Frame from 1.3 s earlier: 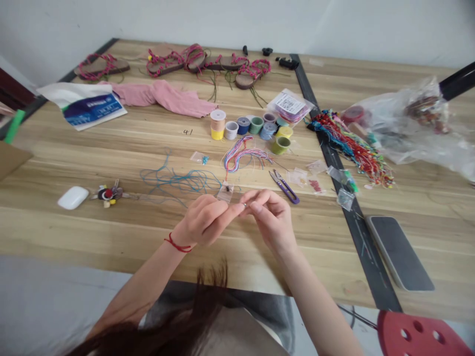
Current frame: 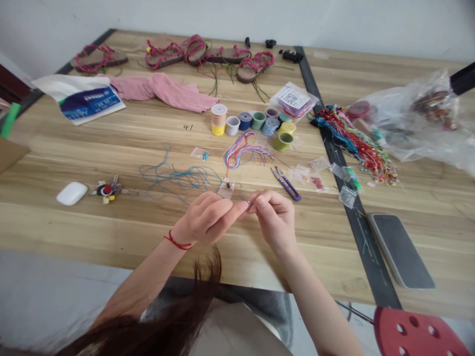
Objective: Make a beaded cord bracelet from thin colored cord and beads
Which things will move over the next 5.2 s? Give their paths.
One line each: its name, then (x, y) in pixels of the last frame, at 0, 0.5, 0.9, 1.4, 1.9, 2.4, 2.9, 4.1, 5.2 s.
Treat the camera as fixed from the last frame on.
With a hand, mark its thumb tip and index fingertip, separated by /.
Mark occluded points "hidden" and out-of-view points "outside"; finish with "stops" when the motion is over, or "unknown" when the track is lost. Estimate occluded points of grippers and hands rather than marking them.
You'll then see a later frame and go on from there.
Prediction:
small silver bead: (249, 203) (250, 204) (250, 203) (250, 203) (246, 196) (245, 194) (247, 196) (250, 209) (251, 209)
left hand: (235, 209)/(244, 206) (236, 211)/(244, 205) (236, 211)/(243, 207) (237, 210)/(244, 206) (232, 206)/(241, 199) (234, 204)/(241, 196) (233, 208)/(243, 196) (233, 214)/(242, 213) (233, 214)/(244, 213)
right hand: (257, 199)/(252, 213) (258, 202)/(254, 216) (258, 202)/(254, 215) (257, 201)/(254, 214) (249, 195)/(245, 190) (247, 195)/(248, 189) (247, 200)/(253, 204) (252, 211)/(256, 214) (251, 211)/(257, 215)

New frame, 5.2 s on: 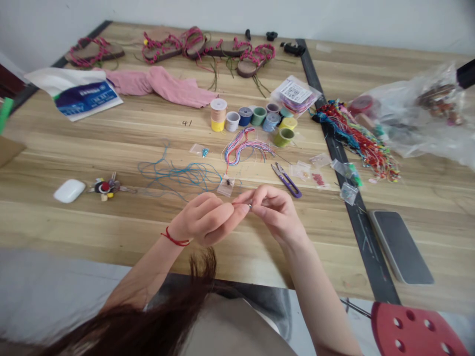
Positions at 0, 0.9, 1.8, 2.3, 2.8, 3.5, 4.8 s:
left hand: (233, 211)/(244, 210) (234, 211)/(244, 210) (234, 211)/(242, 210) (234, 210)/(242, 212) (235, 210)/(243, 213) (235, 207)/(246, 203) (251, 201)/(253, 203)
right hand: (251, 208)/(257, 212) (252, 208)/(257, 212) (250, 208)/(257, 211) (252, 208)/(259, 211) (251, 207)/(259, 211) (254, 202)/(256, 205) (252, 178)/(245, 178)

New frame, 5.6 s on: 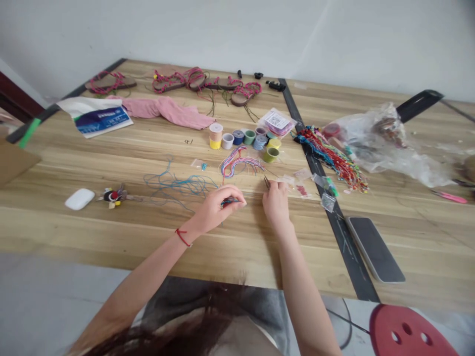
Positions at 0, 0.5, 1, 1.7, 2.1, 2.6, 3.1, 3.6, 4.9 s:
purple thread snips: (269, 185) (242, 197) (241, 198) (242, 198) (243, 198) (254, 186) (258, 185) stops
thin blue and red bracelet cord: (229, 201) (221, 194) (220, 194) (227, 199) (227, 198) (226, 198) (228, 199) (231, 212) (233, 217)
left hand: (245, 203)/(244, 205) (235, 191)/(234, 191) (233, 190)/(233, 191) (239, 197)/(240, 198) stops
right hand: (269, 192)/(264, 182) (242, 193)/(240, 205) (249, 185)/(240, 204) (249, 184)/(245, 207) (249, 184)/(247, 207) (253, 185)/(255, 177) (252, 192)/(255, 179) (242, 193)/(238, 191) (242, 195)/(240, 198)

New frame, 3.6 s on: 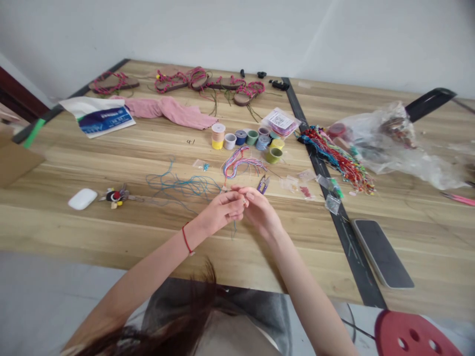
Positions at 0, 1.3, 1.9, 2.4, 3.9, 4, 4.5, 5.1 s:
thin blue and red bracelet cord: (234, 215) (235, 219) (230, 213) (229, 195) (225, 195) (226, 194) stops
left hand: (246, 202)/(243, 205) (244, 200)/(243, 202) (250, 202)/(242, 207) (241, 196)/(239, 196) (238, 195)/(239, 196) stops
right hand: (245, 195)/(241, 193) (245, 197)/(243, 200) (248, 191)/(247, 197) (251, 189)/(250, 192) (250, 191)/(250, 191) (250, 190)/(250, 189) (242, 194)/(245, 192) (241, 195)/(246, 193)

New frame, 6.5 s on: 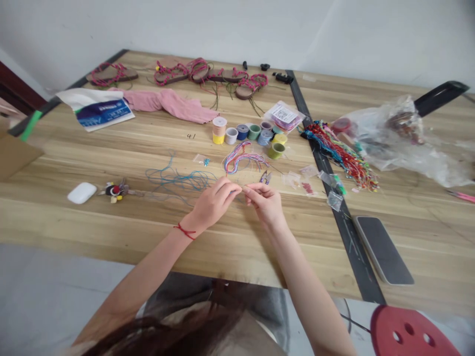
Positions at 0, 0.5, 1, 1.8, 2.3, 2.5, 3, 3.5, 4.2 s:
thin blue and red bracelet cord: (240, 188) (229, 191) (225, 195) (227, 200) stops
left hand: (237, 192)/(240, 191) (237, 189)/(238, 190) (246, 191)/(242, 196) (247, 197)/(242, 201) (247, 200)/(245, 201) stops
right hand: (243, 189)/(247, 188) (246, 188)/(248, 187) (249, 197)/(250, 199) (250, 205)/(256, 209) stops

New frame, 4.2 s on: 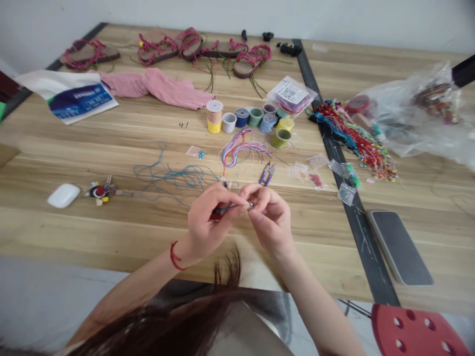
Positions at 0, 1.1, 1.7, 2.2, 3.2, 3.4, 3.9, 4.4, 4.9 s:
right hand: (248, 212)/(256, 217) (245, 208)/(248, 207) stops

